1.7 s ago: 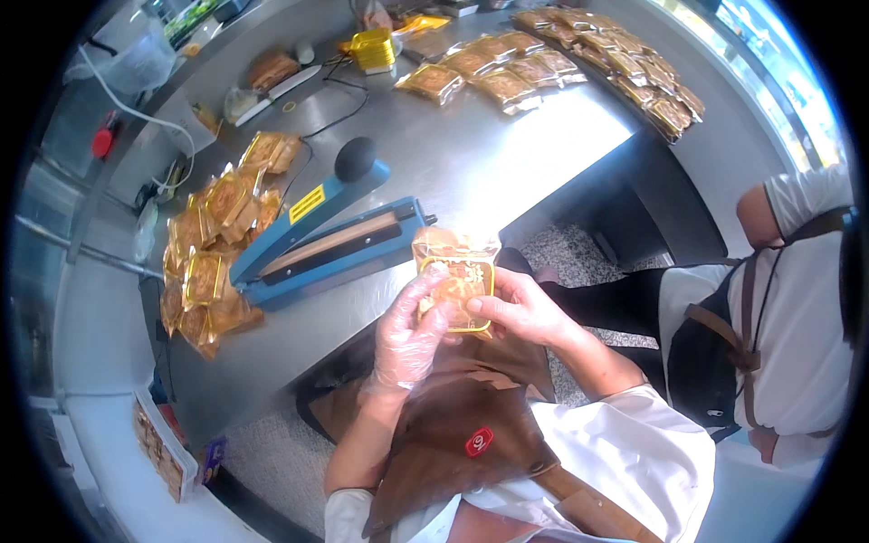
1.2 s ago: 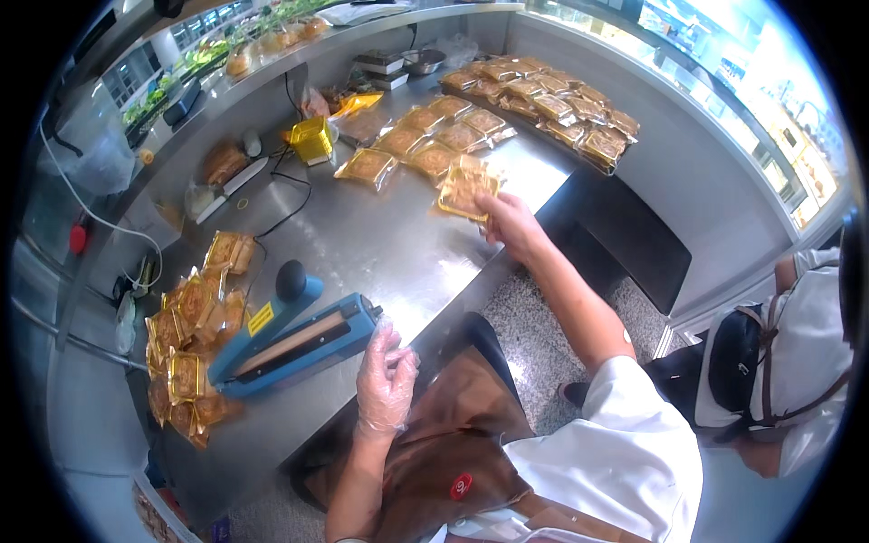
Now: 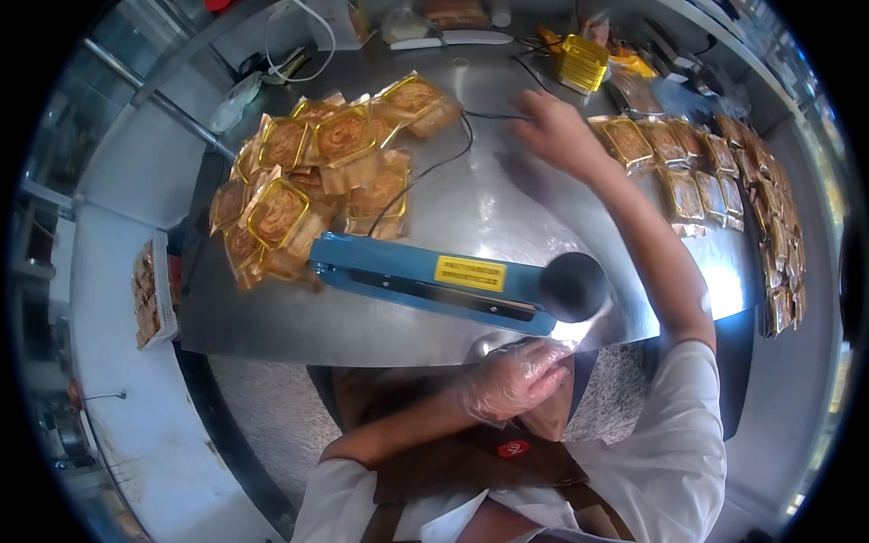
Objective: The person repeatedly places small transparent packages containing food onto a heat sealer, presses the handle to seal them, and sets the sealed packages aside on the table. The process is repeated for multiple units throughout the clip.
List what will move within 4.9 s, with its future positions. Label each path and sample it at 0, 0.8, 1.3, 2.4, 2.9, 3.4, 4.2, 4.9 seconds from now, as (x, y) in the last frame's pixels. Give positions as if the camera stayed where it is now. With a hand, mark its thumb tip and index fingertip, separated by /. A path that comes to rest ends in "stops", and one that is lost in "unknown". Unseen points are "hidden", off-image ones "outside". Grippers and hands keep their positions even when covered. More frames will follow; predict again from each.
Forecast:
mooncake in clear and gold package: (413, 100) (579, 104) (561, 474) (463, 346) (483, 351) (468, 336) (460, 331) (461, 334)
left hand: (559, 374)/(570, 350) (566, 376)/(575, 350) (529, 468)/(558, 411) (447, 338)/(445, 294) (466, 356)/(472, 313) (455, 350)/(466, 319) (446, 350)/(454, 320) (443, 354)/(451, 320)
right hand: (514, 123)/(516, 104) (627, 71)/(613, 56) (584, 440)/(567, 438) (485, 351)/(496, 301) (508, 358)/(519, 307) (515, 346)/(529, 294) (575, 301)/(576, 274) (571, 299)/(571, 276)

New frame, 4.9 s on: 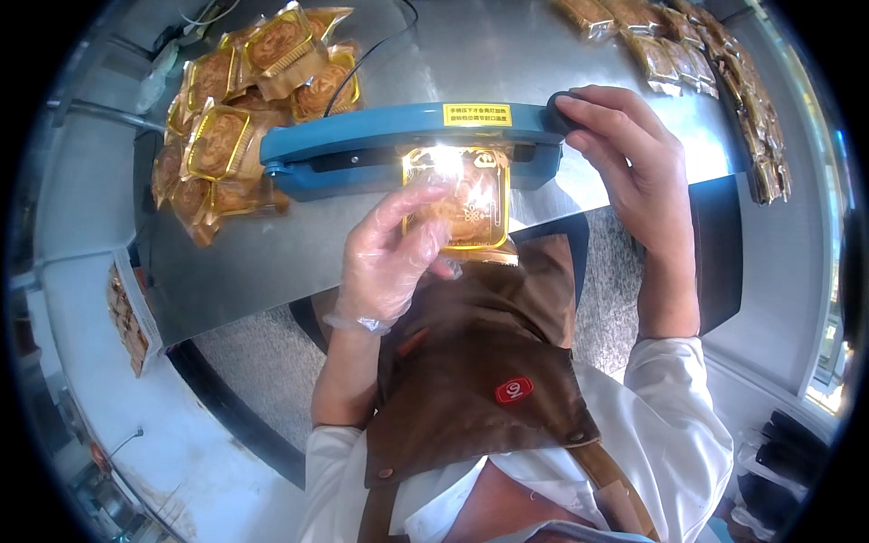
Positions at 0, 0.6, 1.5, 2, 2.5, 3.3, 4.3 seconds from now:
blue heat sealer with handle: (424, 128) (436, 127) (407, 96) stops
mooncake in clear and gold package: (456, 198) (451, 193) (513, 237) (673, 147) (647, 26) hidden hidden
mooncake in clear and gold package: (278, 43) (278, 43) (278, 43) (278, 43) (278, 43) (278, 43) (660, 119)
left hand: (440, 230)/(439, 190) (433, 222)/(427, 183) (482, 268)/(488, 234) (552, 258)/(539, 197) (520, 236)/(518, 195) (507, 236)/(506, 205) (522, 251)/(514, 205)
right hand: (574, 133)/(569, 105) (570, 135)/(563, 108) (568, 255)/(554, 232) (684, 159)/(673, 173) (656, 23)/(650, 36) (355, 28)/(386, 33) (701, 91)/(696, 79)

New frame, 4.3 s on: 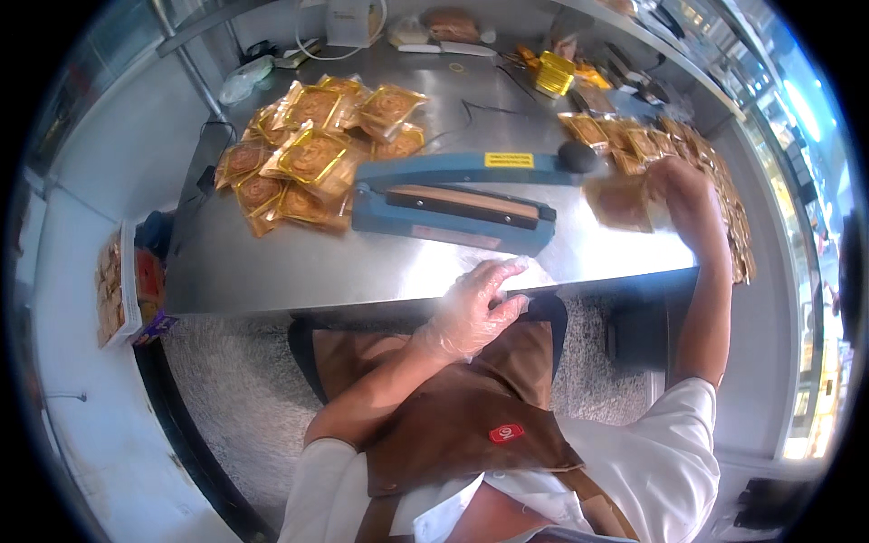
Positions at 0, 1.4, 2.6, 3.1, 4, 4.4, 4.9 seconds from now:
blue heat sealer with handle: (468, 172) (468, 172) (468, 172) (487, 169) (476, 186) (474, 190) (475, 193)
mooncake in clear and gold package: (622, 202) (483, 320) (480, 225) (481, 232) (480, 237) stops
left hand: (521, 303)/(520, 266) (461, 336)/(458, 297) (469, 249)/(470, 222) (468, 257)/(469, 229) (467, 263)/(467, 233) stops
right hand: (655, 187)/(652, 179) (498, 314)/(489, 307) (497, 238)/(503, 200) (576, 176)/(576, 144) (562, 206)/(562, 183) (560, 216)/(559, 196) (563, 216)/(559, 197)

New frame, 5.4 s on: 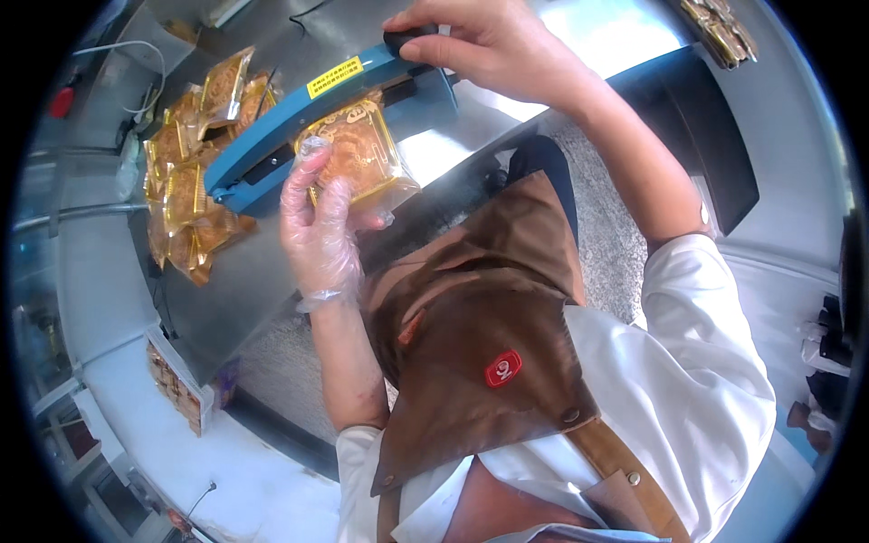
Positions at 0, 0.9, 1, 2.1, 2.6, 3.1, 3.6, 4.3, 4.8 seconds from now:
blue heat sealer with handle: (315, 103) (281, 97) stops
mooncake in clear and gold package: (356, 156) (528, 140) (583, 70) hidden hidden hidden hidden hidden hidden
mooncake in clear and gold package: (224, 84) (224, 84) (224, 84) (224, 84) (224, 84) (223, 94) (221, 94) (235, 64) outside
left hand: (340, 182)/(324, 154) (502, 200)/(481, 140) (494, 204)/(457, 142) (357, 215)/(344, 192) (369, 221)/(358, 203) (368, 223)/(355, 206) (367, 222)/(349, 203) (361, 223)/(348, 204) (359, 216)/(351, 200)
right hand: (423, 51)/(408, 29) (556, 137)/(543, 146) (600, 78)/(592, 94) outside (257, 36)/(267, 28) (239, 71)/(256, 64) (239, 80)/(256, 70) (253, 49)/(256, 49) outside

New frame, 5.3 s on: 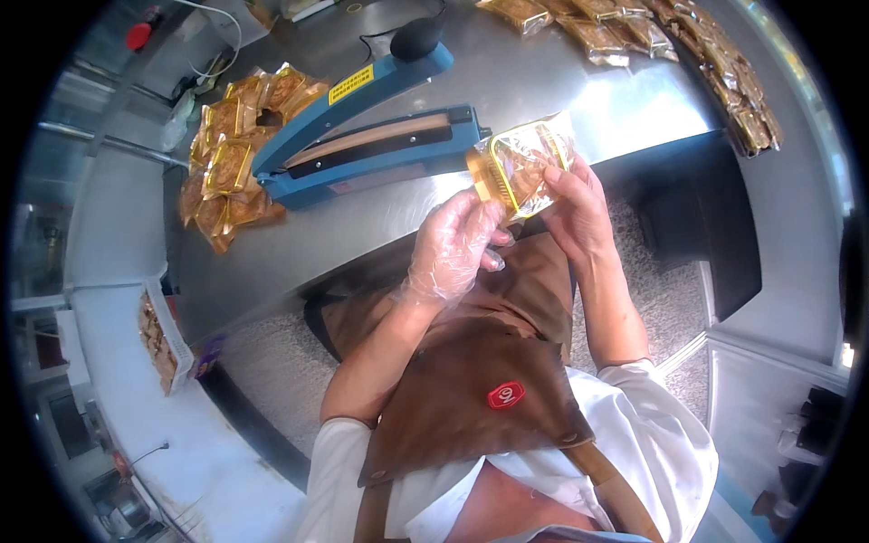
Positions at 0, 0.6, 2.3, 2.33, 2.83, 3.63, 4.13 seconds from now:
mooncake in clear and gold package: (524, 166) (495, 190) (421, 238) (421, 234) (384, 185) (378, 172) (383, 173)
left hand: (496, 207)/(502, 205) (449, 193)/(456, 206) (420, 258)/(391, 207) (420, 257)/(394, 206) (398, 211)/(392, 172) (389, 193)/(378, 156) (397, 193)/(397, 164)
right hand: (553, 168)/(536, 140) (525, 203)/(496, 172) (461, 176)/(456, 186) (458, 170)/(454, 181) (431, 180)/(435, 124) (405, 174)/(407, 132) (497, 102)/(493, 70)

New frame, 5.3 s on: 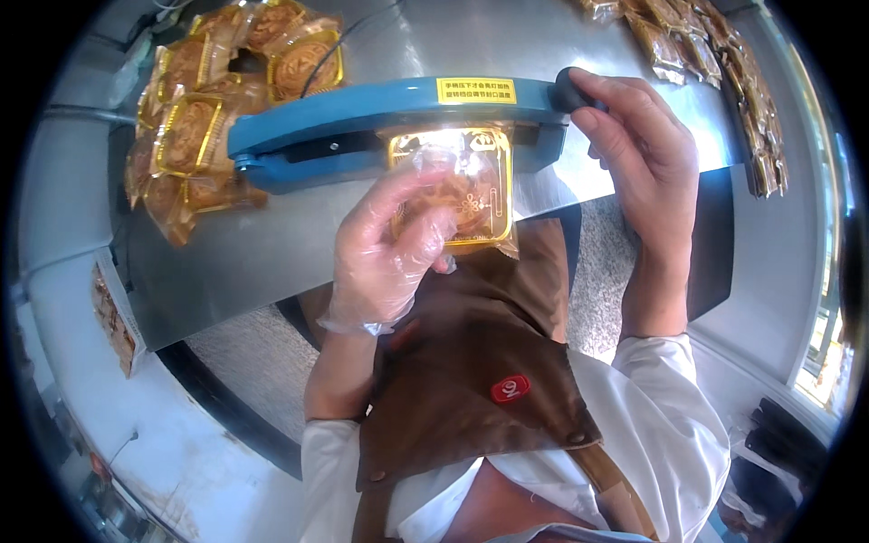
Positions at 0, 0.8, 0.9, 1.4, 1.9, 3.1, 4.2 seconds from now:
blue heat sealer with handle: (410, 109) (408, 110) (415, 105) (402, 73) stops
mooncake in clear and gold package: (451, 187) (452, 187) (450, 183) (457, 197) (589, 208) hidden hidden
left hand: (445, 220)/(439, 169) (445, 214)/(440, 170) (441, 204)/(436, 162) (445, 225)/(439, 183) (563, 253)/(561, 189) (511, 238)/(510, 212) (513, 248)/(516, 218)
right hand: (575, 121)/(576, 86) (577, 119)/(573, 85) (575, 110)/(571, 77) (621, 124)/(613, 75) (605, 215)/(584, 213) outside (421, 0)/outside

